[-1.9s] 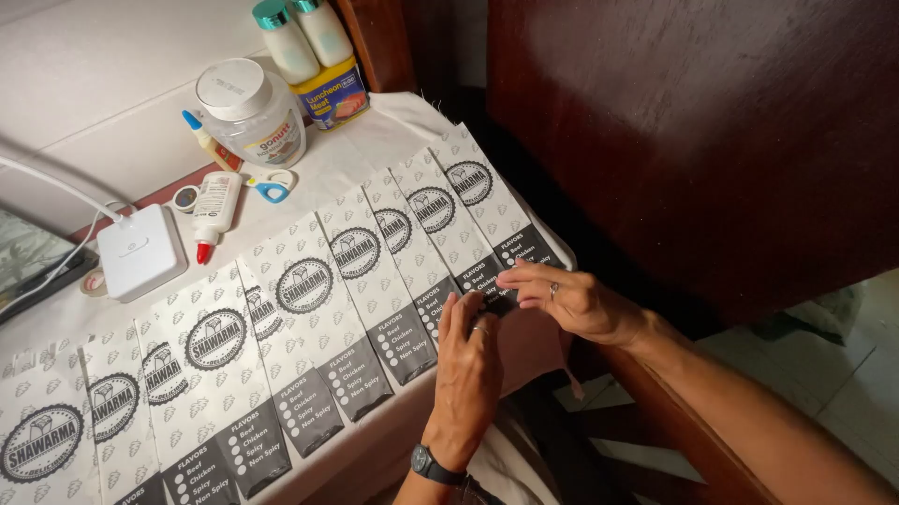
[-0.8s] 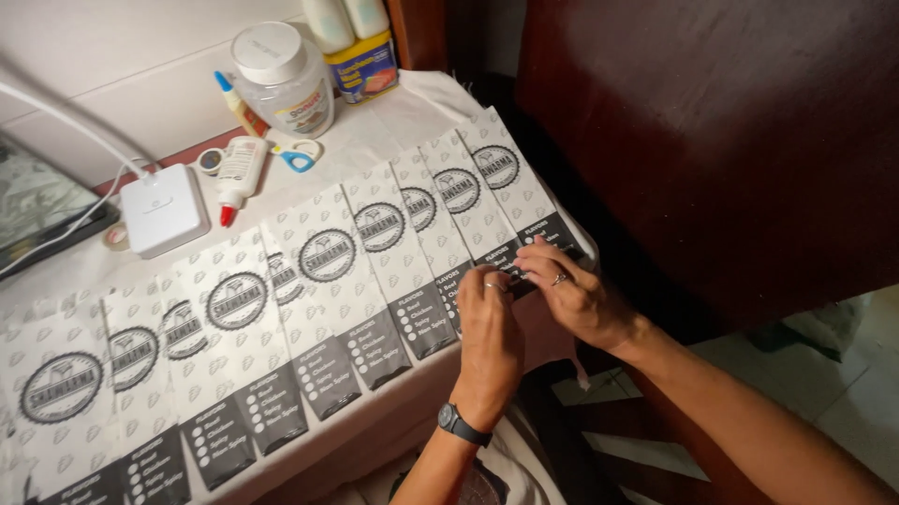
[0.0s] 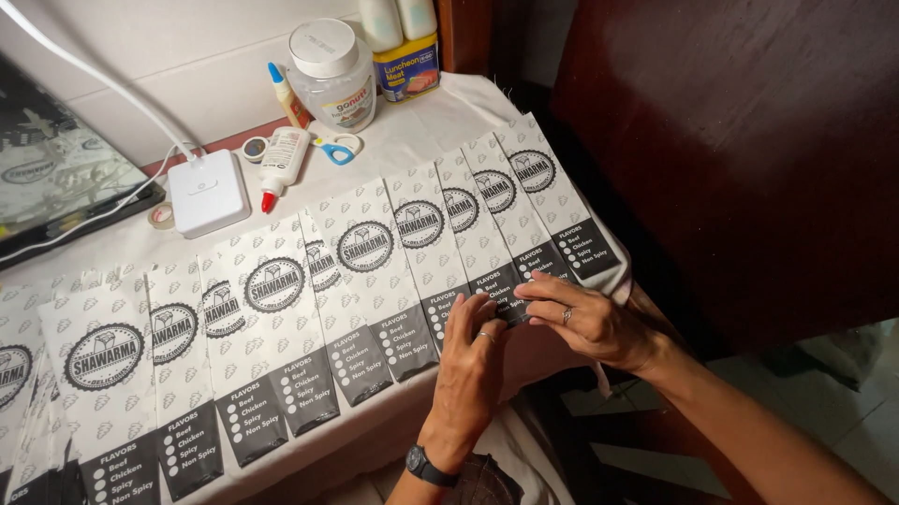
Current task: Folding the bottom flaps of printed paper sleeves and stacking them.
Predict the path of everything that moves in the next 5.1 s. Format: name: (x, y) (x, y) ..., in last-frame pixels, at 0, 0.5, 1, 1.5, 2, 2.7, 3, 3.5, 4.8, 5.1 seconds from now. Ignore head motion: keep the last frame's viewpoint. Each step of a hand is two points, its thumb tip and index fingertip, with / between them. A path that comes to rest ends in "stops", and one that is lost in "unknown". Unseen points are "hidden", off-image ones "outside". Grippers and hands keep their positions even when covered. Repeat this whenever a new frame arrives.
left hand: (497, 330)/(501, 325) (502, 323)/(489, 328) (504, 319)/(490, 315) (453, 361)/(457, 346) (442, 355)/(445, 352) (452, 347)/(442, 344) (425, 356)/(436, 340) (428, 385)/(444, 361) (388, 373)/(386, 372) (384, 376)/(381, 377)
right hand: (533, 318)/(525, 307) (518, 308)/(536, 301) (511, 298)/(512, 289) (478, 339)/(461, 319) (479, 351)/(471, 341) (467, 333)/(480, 335) (476, 325)/(471, 326) (478, 325)/(453, 319) (421, 358)/(429, 368) (405, 364)/(418, 341)

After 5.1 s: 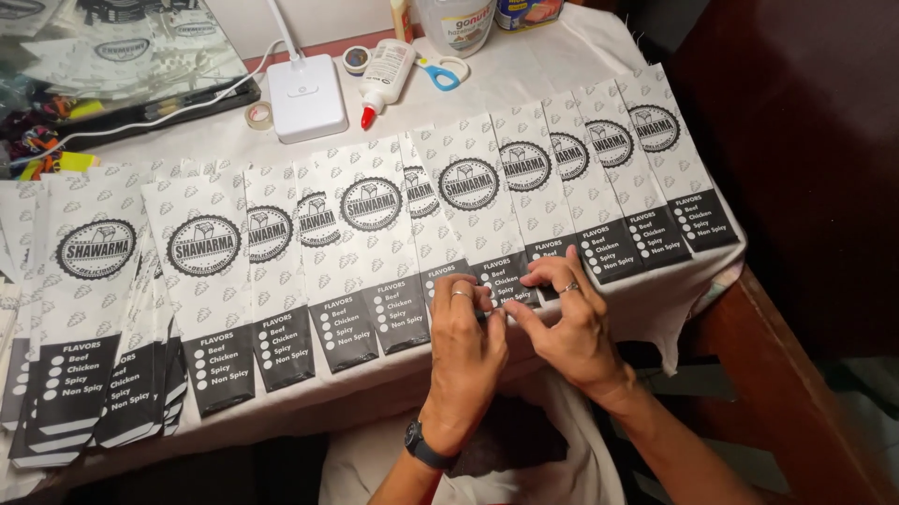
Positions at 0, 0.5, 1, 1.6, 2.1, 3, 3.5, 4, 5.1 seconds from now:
left hand: (488, 309)/(487, 309) (491, 303)/(492, 301) (444, 342)/(442, 321) (440, 331)/(442, 334) (423, 333)/(431, 326) (380, 360)/(376, 337) (384, 354)/(383, 354) (376, 355)/(375, 343) (316, 385)/(304, 360)
right hand: (508, 302)/(530, 281) (530, 293)/(524, 284) (470, 335)/(458, 312) (479, 318)/(477, 319) (477, 308)/(474, 301) (414, 358)/(402, 338) (423, 342)/(420, 346) (417, 334)/(413, 327) (354, 379)/(333, 357)

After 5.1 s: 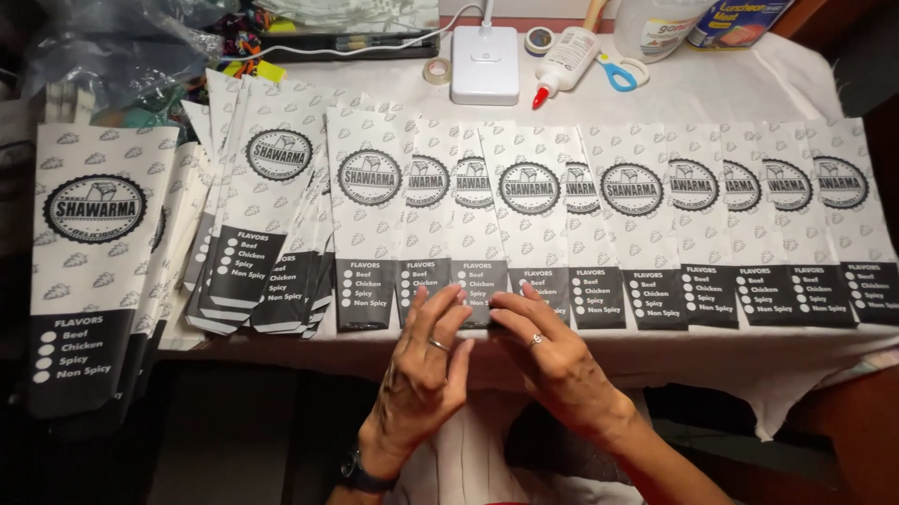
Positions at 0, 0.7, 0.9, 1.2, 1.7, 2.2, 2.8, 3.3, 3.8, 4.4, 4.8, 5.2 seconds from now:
left hand: (466, 336)/(470, 308) (462, 330)/(465, 328) (463, 321)/(464, 323) (462, 315)/(457, 310) (461, 311)/(453, 298) (428, 335)/(456, 310) (399, 336)/(401, 322) (402, 319)/(396, 330) (390, 313)/(389, 308) (349, 335)/(352, 314) (330, 335)/(336, 313) (341, 332)/(337, 309)
right hand: (505, 340)/(493, 313) (509, 327)/(505, 328) (507, 320)/(504, 321) (488, 315)/(501, 306) (500, 314)/(499, 305) (504, 317)/(492, 304) (444, 335)/(433, 324) (436, 319)/(439, 325) (435, 317)/(430, 311) (442, 313)/(433, 304) (377, 334)/(365, 322) (378, 335)/(374, 327)

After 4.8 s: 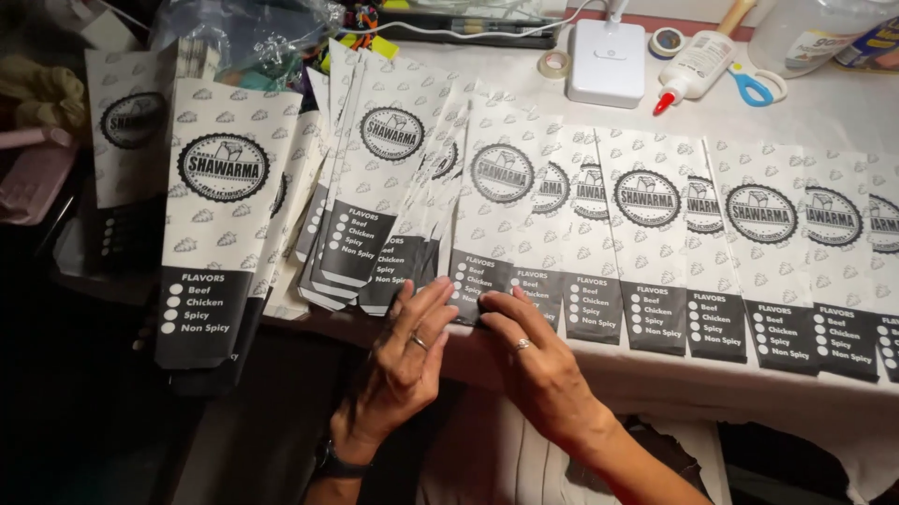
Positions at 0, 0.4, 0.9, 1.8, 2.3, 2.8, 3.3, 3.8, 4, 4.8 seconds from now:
dark brown cloth: (649, 452) (649, 452) (649, 452) (649, 452) (649, 452) (649, 452) (658, 479) (642, 457) (643, 462) (657, 472)
left hand: (442, 327)/(457, 306) (451, 326)/(455, 302) (450, 326)/(452, 322) (479, 312)/(450, 295) (457, 311)/(446, 302) (453, 309)/(448, 295) (639, 463)/(639, 440) (643, 484)/(618, 471) (622, 481)/(613, 471) (622, 475)/(607, 479)
right hand: (494, 333)/(484, 320) (493, 335)/(491, 326) (501, 331)/(493, 330) (493, 312)/(490, 307) (503, 316)/(498, 309) (521, 327)/(502, 314) (675, 463)/(666, 437) (647, 483)/(657, 482) (652, 480)/(678, 492) outside

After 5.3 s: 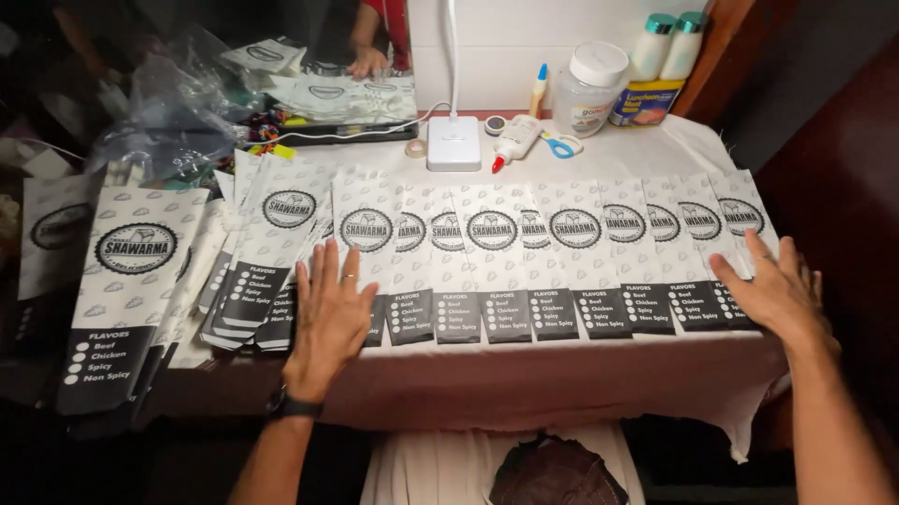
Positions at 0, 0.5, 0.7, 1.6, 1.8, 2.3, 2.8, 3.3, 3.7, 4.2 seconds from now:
bunch of printed shawarma paper sleeves: hidden (533, 257) (516, 258) (503, 257) (512, 255) (513, 262) (507, 278) (494, 241) (489, 247) (502, 245)
left hand: (375, 285)/(353, 245) (460, 277)/(419, 250) (471, 264)/(419, 241) (509, 260)/(461, 230) (461, 260)/(415, 233) (492, 231)/(453, 230) (523, 233)/(476, 243) (478, 213)/(452, 253) (464, 232)/(468, 229) (515, 251)/(484, 233)
right hand: (715, 252)/(752, 228) (602, 260)/(647, 236) (573, 267)/(611, 232) (531, 232)/(543, 201) (573, 239)/(588, 212) (556, 250)/(584, 234) (518, 251)/(538, 253) (514, 228)/(489, 185) (531, 242)/(525, 202) (545, 292)/(593, 234)

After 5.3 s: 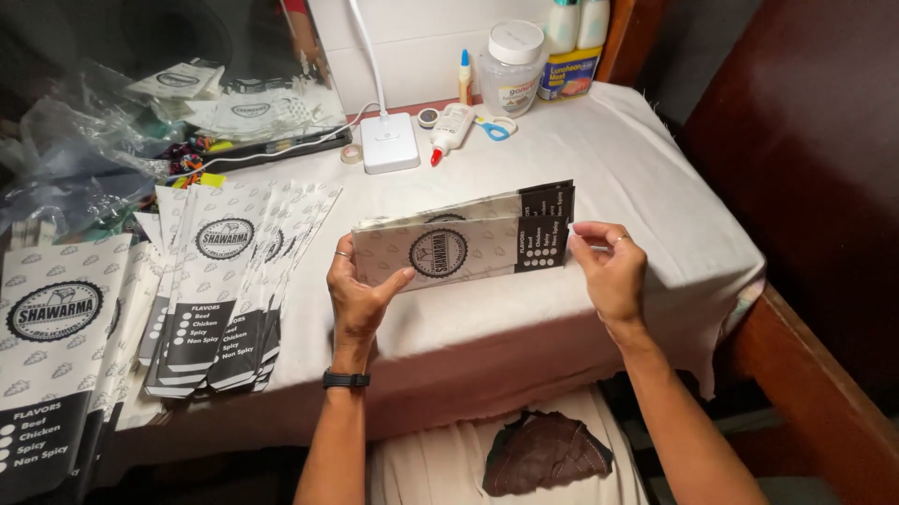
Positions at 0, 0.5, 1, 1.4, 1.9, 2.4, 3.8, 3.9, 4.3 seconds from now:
bunch of printed shawarma paper sleeves: (464, 241) (466, 246) (465, 247) (464, 249) stops
left hand: (420, 273)/(382, 236) (416, 279)/(375, 239) (420, 280)/(378, 240) (421, 281)/(378, 238) (423, 284)/(380, 240) (421, 281)/(379, 244) (420, 290)/(379, 242) (420, 291)/(381, 241) (413, 289)/(376, 243)
right hand: (574, 238)/(582, 225) (560, 248)/(567, 235) (547, 255)/(555, 255) (566, 276)/(567, 240) (589, 229)/(596, 206) (590, 245)/(593, 236) (580, 252)/(577, 240) (567, 254)/(565, 242) (572, 248)/(568, 239)

